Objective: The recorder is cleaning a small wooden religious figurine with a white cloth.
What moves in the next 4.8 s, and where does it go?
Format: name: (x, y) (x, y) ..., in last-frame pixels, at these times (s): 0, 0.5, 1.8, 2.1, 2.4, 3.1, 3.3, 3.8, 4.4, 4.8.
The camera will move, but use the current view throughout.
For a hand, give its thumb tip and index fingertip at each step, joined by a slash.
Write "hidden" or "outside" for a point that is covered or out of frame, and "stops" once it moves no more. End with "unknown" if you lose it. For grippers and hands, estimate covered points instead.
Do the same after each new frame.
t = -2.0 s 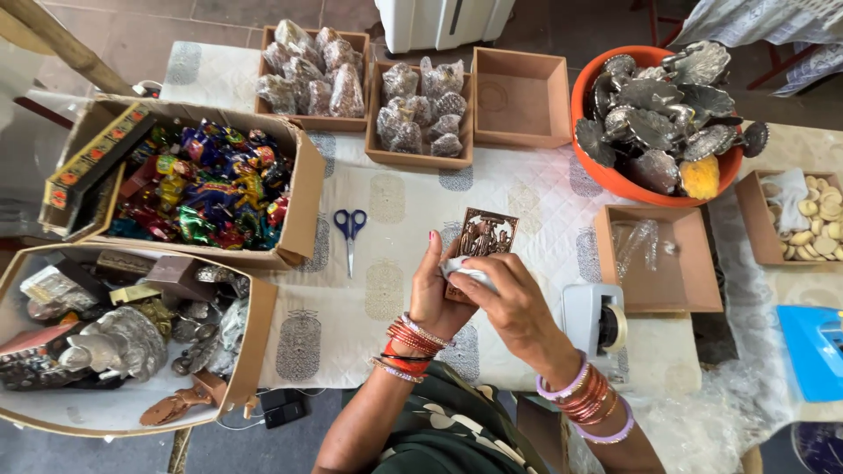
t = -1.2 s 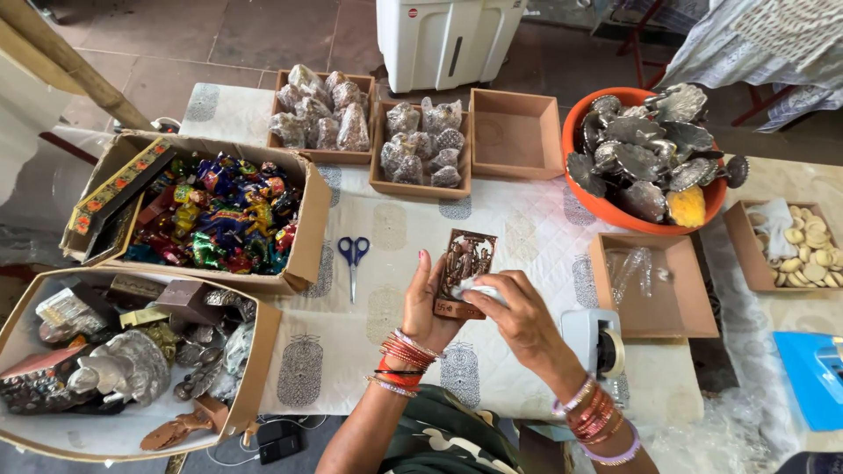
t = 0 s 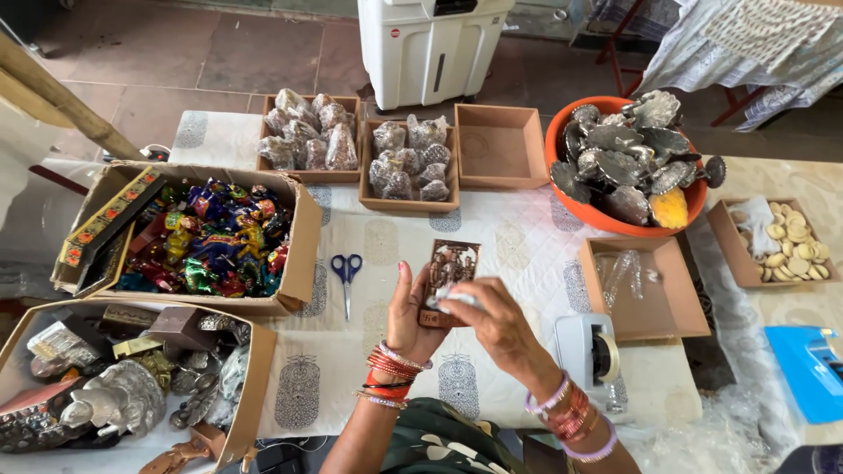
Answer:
small white cloth: (454, 298) (448, 281) (455, 294) (493, 313) (471, 332) (450, 296) (433, 314) (459, 301) (443, 338) (443, 343)
left hand: (399, 263)/(447, 255) (404, 266)/(447, 264) (386, 264)/(430, 250) (426, 275)/(434, 251) (445, 286)/(445, 268) (406, 272)/(448, 258) (398, 271)/(448, 255) (401, 272)/(448, 254) (426, 281)/(455, 259) (423, 280)/(455, 260)
right hand: (470, 313)/(443, 300) (460, 297)/(443, 288) (479, 301)/(458, 297) (487, 301)/(482, 290) (472, 314)/(471, 302) (469, 319)/(449, 305) (451, 333)/(433, 320) (478, 317)/(459, 307) (465, 328)/(448, 320) (462, 337)/(444, 329)

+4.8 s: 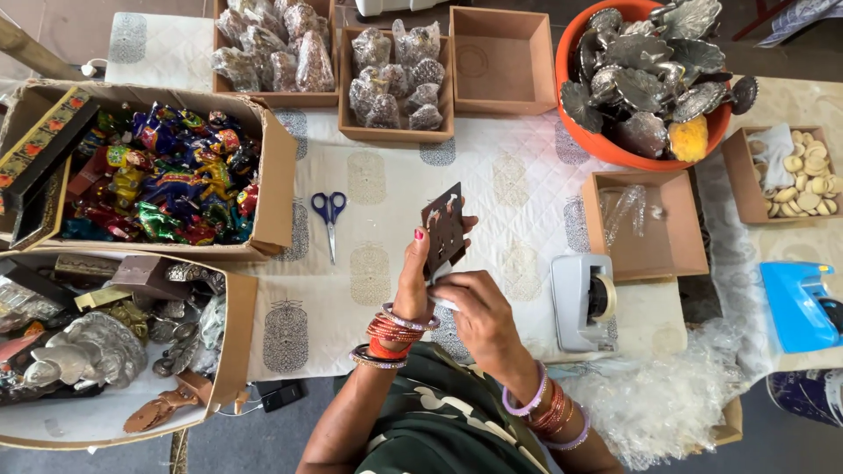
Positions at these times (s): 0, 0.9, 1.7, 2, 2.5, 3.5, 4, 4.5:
brown religious figurine plaque: (444, 232) (439, 234) (464, 249) (456, 244) (455, 244) (451, 245) (447, 243) (458, 250)
small white cloth: (441, 298) (468, 269) (466, 235) (444, 264) (439, 263) (458, 249) (457, 259) (456, 232)
left hand: (420, 231)/(456, 207) (411, 227)/(454, 208) (433, 233)/(480, 234) (426, 234)/(460, 245) (425, 233)/(468, 233) (415, 225)/(461, 229) (418, 229)/(454, 219) (421, 229)/(465, 242)
right hand: (461, 291)/(443, 284) (465, 273)/(456, 259) (473, 250)/(461, 231) (455, 282)/(442, 265) (454, 277)/(437, 264) (467, 273)/(456, 254) (468, 279)/(457, 264) (466, 260)/(454, 242)

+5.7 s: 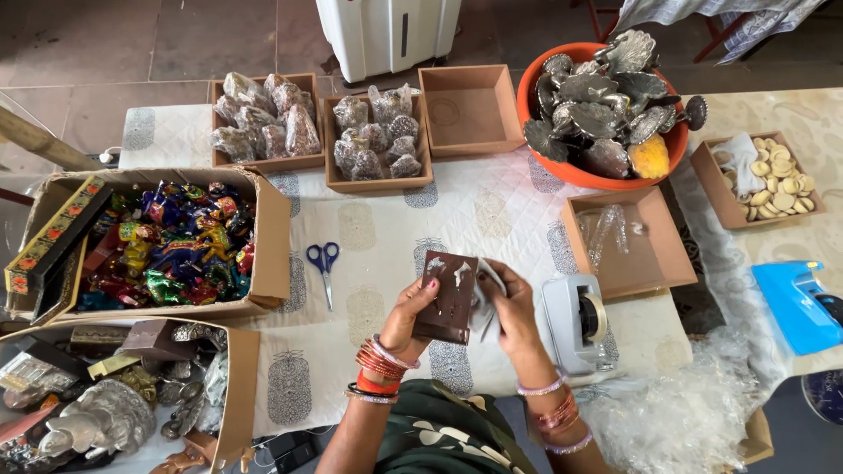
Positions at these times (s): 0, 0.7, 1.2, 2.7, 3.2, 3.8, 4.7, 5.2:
brown religious figurine plaque: (445, 296) (435, 288) (435, 303) (433, 300) (429, 305) (432, 297) (421, 286) (423, 292)
small white cloth: (485, 300) (464, 327) (436, 284) (434, 259) (421, 264) (417, 271) (406, 298) (410, 306)
left hand: (432, 282)/(454, 276) (431, 280)/(431, 255) (413, 282)/(449, 292) (406, 269)/(438, 274) (406, 270)/(441, 277) (405, 274)/(443, 266) (385, 265)/(421, 276) (391, 265)/(434, 268)
right hand: (480, 281)/(476, 265) (459, 310)/(458, 296) (443, 304)/(432, 289) (454, 273)/(438, 251) (437, 283)/(421, 267) (419, 302)/(406, 283) (429, 319)/(406, 319) (437, 321)/(410, 322)

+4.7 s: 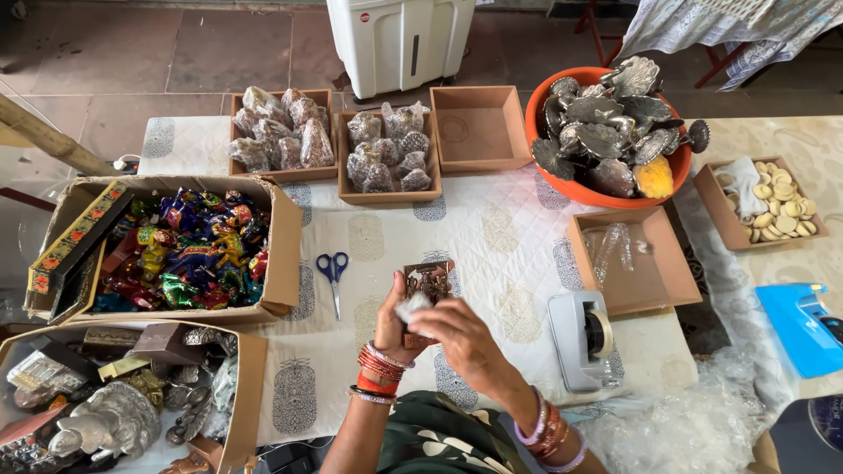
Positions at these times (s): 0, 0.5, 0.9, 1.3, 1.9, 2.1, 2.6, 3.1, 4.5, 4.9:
brown religious figurine plaque: (427, 295) (429, 301) (435, 302) (425, 300) (435, 297) (425, 299) (427, 302) (438, 305) (436, 310) (441, 313)
small white cloth: (412, 307) (416, 314) (413, 314) (428, 316) (406, 328) (431, 320) (438, 319) (453, 278) (442, 289) (439, 278)
left hand: (392, 274)/(427, 286) (399, 273)/(440, 277) (407, 274)/(452, 278) (397, 272)/(438, 269) (402, 269)/(442, 271) (398, 277)/(434, 273) (405, 279)/(428, 277) (413, 275)/(437, 279) (414, 279)/(436, 283) (419, 278)/(443, 284)
right hand: (435, 327)/(412, 327) (442, 330)/(416, 330) (435, 331)/(408, 323) (451, 326)/(429, 325) (428, 343)/(405, 336) (455, 329)/(432, 322) (461, 330)/(442, 322) (471, 292)/(455, 284) (455, 296)/(441, 290) (448, 293)/(440, 284)

